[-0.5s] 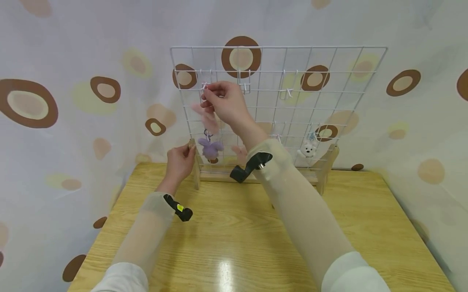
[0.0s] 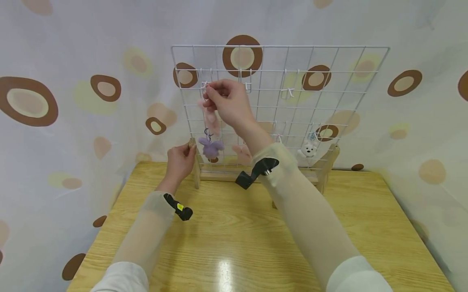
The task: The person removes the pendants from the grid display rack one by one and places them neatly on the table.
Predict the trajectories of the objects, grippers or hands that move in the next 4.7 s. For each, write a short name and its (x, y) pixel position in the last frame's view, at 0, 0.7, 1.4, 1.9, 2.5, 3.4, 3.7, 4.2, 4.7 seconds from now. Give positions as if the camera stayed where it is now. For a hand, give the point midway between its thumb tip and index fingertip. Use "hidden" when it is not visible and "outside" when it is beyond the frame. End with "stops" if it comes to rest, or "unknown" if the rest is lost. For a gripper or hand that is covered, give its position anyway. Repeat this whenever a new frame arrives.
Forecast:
pink plush bunny pendant: (211, 119) (212, 130) (236, 156) (246, 163) (254, 173) (259, 187) (259, 193) (258, 199) (257, 202)
right hand: (212, 92) (214, 103) (234, 133) (250, 143) (259, 154) (264, 173) (264, 177) (263, 184) (261, 187)

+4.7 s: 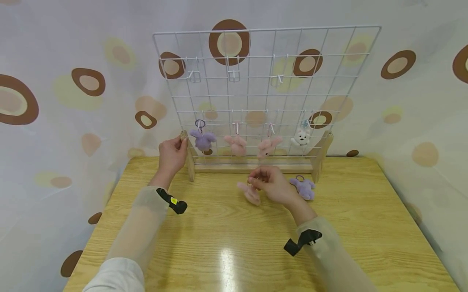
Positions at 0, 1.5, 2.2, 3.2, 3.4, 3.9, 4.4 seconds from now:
pink plush bunny pendant: (251, 193) (249, 189) (250, 193) (249, 190) (246, 190) (242, 191) (237, 189)
right hand: (254, 179) (252, 175) (255, 177) (253, 171) (252, 171) (245, 173) (244, 175)

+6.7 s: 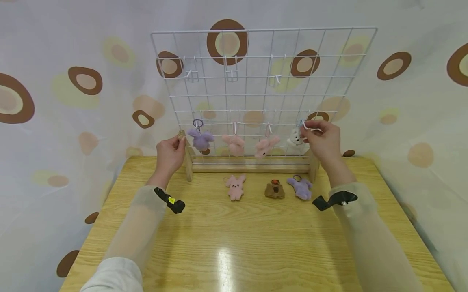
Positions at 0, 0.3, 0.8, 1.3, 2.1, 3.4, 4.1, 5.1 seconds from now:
white plush bear pendant: (295, 138) (294, 138) (296, 142) (299, 146) (294, 153) (272, 170) (257, 178) (232, 187)
right hand: (304, 127) (304, 126) (307, 129) (308, 131) (301, 141) (279, 155) (262, 164) (237, 172)

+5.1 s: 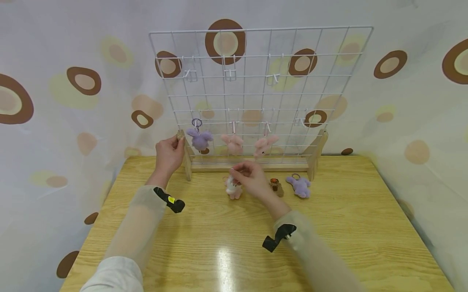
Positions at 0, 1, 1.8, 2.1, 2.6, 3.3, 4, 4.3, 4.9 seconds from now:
white plush bear pendant: (231, 186) (219, 194) (215, 193) (215, 191) stops
right hand: (236, 171) (224, 180) (219, 177) (219, 177) (228, 172) (253, 162) (272, 136) (271, 132) (269, 130)

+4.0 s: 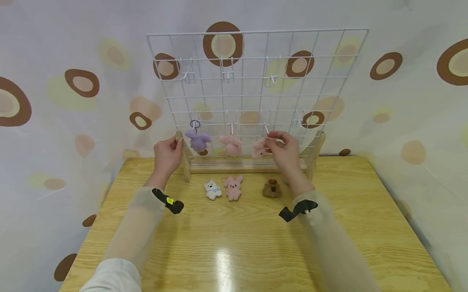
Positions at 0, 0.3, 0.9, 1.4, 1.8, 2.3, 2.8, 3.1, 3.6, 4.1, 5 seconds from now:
pink plush bunny pendant: (260, 148) (260, 148) (260, 150) (264, 155) (269, 158) (279, 165) (294, 170) (302, 172) (307, 183) (314, 194) (314, 218)
right hand: (270, 137) (269, 133) (267, 131) (270, 133) (274, 135) (287, 143) (304, 147) (312, 150) (318, 161) (325, 174) (326, 200)

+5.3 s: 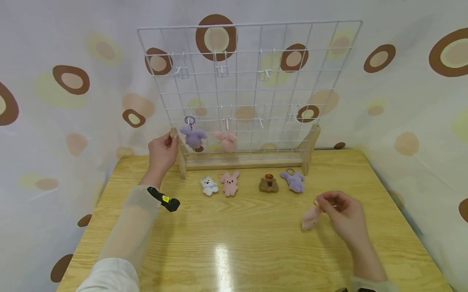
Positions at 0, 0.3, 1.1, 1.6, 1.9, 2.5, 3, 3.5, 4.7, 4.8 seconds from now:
pink plush bunny pendant: (312, 217) (307, 212) (304, 211) (306, 210) (307, 209) (304, 203) stops
right hand: (320, 195) (315, 192) (308, 183) (308, 181) (307, 179) (297, 167) (277, 156) (257, 147) (232, 127) (232, 127)

